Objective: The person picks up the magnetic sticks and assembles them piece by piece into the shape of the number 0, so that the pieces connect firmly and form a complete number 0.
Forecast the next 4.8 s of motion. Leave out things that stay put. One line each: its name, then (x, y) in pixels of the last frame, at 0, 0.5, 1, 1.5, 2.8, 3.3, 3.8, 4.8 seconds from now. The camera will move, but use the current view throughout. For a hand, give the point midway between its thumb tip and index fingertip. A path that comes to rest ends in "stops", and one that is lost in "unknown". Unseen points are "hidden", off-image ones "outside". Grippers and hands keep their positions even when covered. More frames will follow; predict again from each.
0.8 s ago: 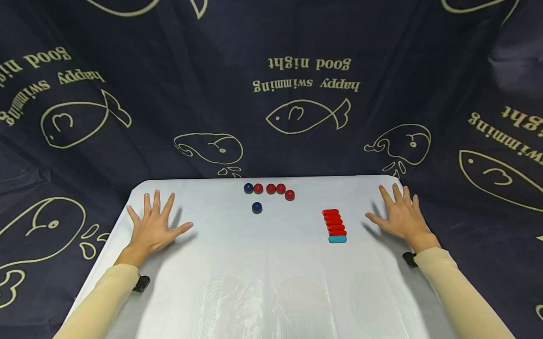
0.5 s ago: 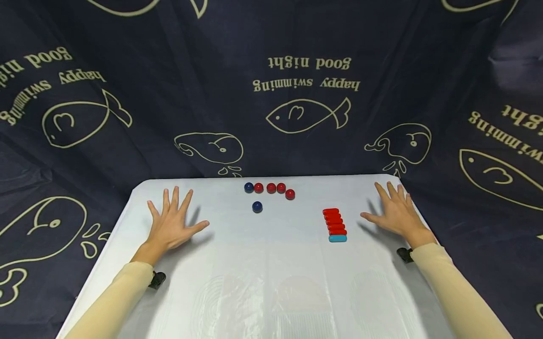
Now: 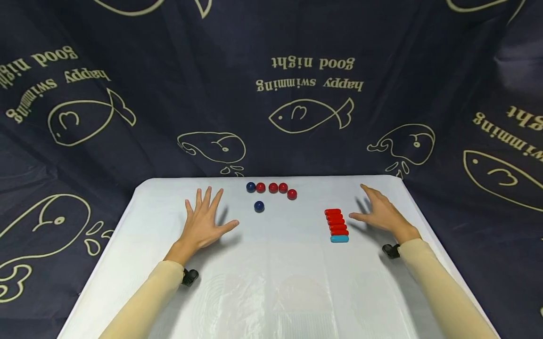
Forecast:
red magnetic stick: (333, 212) (333, 212) (332, 212) (332, 211) (304, 210) (295, 210) (288, 211) (283, 213)
left hand: (230, 206) (255, 204) (277, 206) (298, 212) (299, 208) (294, 211) (285, 212) (265, 203)
right hand: (358, 200) (340, 206) (335, 210) (337, 210) (307, 210) (298, 211) (291, 214) (285, 215)

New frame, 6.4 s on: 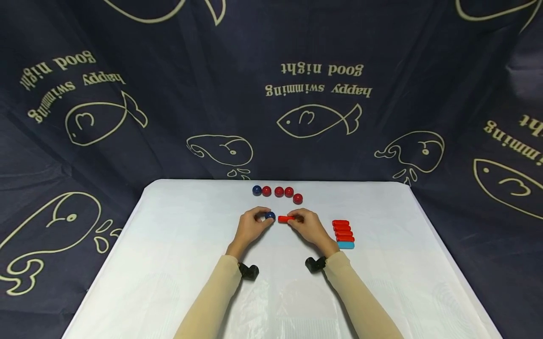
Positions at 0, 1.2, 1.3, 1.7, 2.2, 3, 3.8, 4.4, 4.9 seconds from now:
red magnetic ball: (298, 199) (298, 198) (298, 199) (298, 198) (298, 199) (302, 212) (299, 219) stops
right hand: (288, 220) (298, 201) (299, 200) (299, 198) (300, 198) (303, 213) (301, 219) (295, 218) (291, 219)

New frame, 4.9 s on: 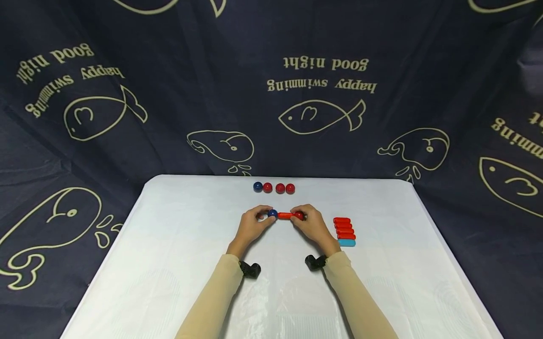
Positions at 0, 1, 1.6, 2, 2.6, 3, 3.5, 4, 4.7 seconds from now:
red magnetic stick: (342, 220) (342, 220) (342, 220) (342, 220) (340, 217) (336, 215) (326, 209) (314, 213) (297, 218)
right hand: (292, 216) (305, 212) (340, 215) (343, 219) (340, 217) (336, 215) (325, 211) (312, 212) (296, 220)

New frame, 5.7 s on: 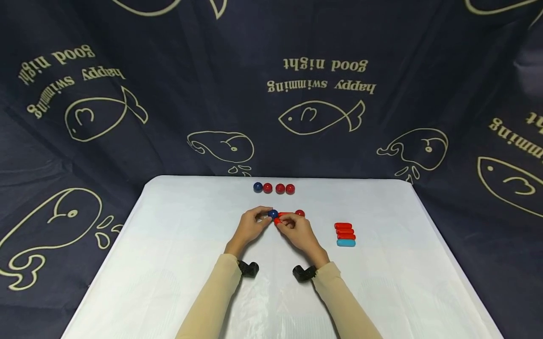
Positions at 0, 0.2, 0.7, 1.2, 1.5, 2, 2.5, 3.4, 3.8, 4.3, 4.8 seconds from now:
right hand: (279, 223) (278, 222) (278, 231) (275, 230) (275, 230) (280, 224) (281, 213) (287, 193) (293, 188) stops

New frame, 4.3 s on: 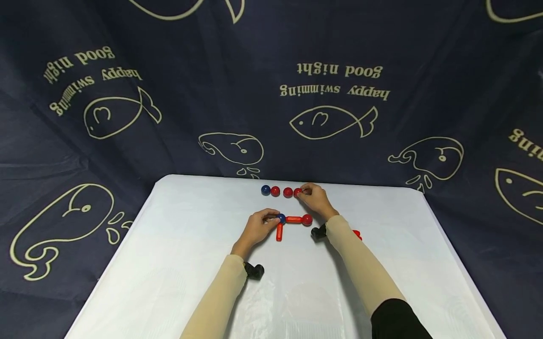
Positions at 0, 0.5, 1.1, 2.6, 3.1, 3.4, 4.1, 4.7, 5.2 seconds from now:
red magnetic ball: (298, 193) (302, 195) (303, 201) (280, 245) (279, 246) (279, 246) (279, 245) stops
left hand: (281, 217) (280, 217) (280, 217) (280, 217) (280, 217) (280, 217) (280, 217) (277, 221) (278, 235)
right hand: (301, 192) (304, 193) (305, 202) (281, 246) (281, 247) (280, 247) (281, 246) stops

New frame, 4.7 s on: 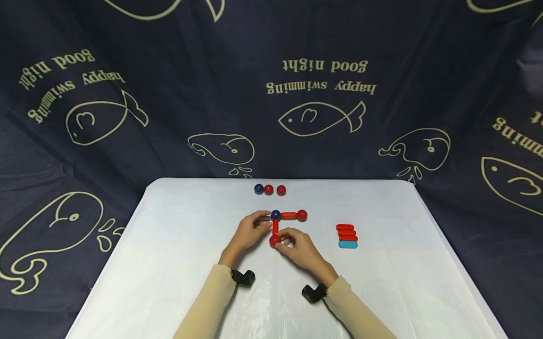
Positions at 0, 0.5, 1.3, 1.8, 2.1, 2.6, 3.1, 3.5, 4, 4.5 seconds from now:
red magnetic stick: (289, 216) (289, 216) (289, 214) (291, 213) (291, 210) (292, 206) stops
dark blue magnetic ball: (276, 216) (276, 216) (277, 213) (277, 212) (278, 210) (280, 206) stops
red magnetic ball: (302, 216) (302, 216) (303, 214) (303, 213) (303, 211) (304, 205) stops
red magnetic stick: (275, 228) (275, 228) (276, 226) (276, 225) (277, 222) (279, 218) stops
red magnetic ball: (275, 241) (275, 240) (276, 238) (276, 237) (276, 235) (280, 230) stops
light blue magnetic stick: (348, 245) (348, 245) (348, 245) (348, 245) (348, 245) (348, 245) (344, 247) (339, 249) (331, 248) (315, 246)
left hand: (271, 220) (273, 233) (275, 240) (274, 238) (275, 235) (280, 231) stops
right hand: (277, 242) (277, 241) (279, 240) (306, 241) (331, 241) (353, 248) (348, 252) (344, 252) (335, 253) (320, 250)

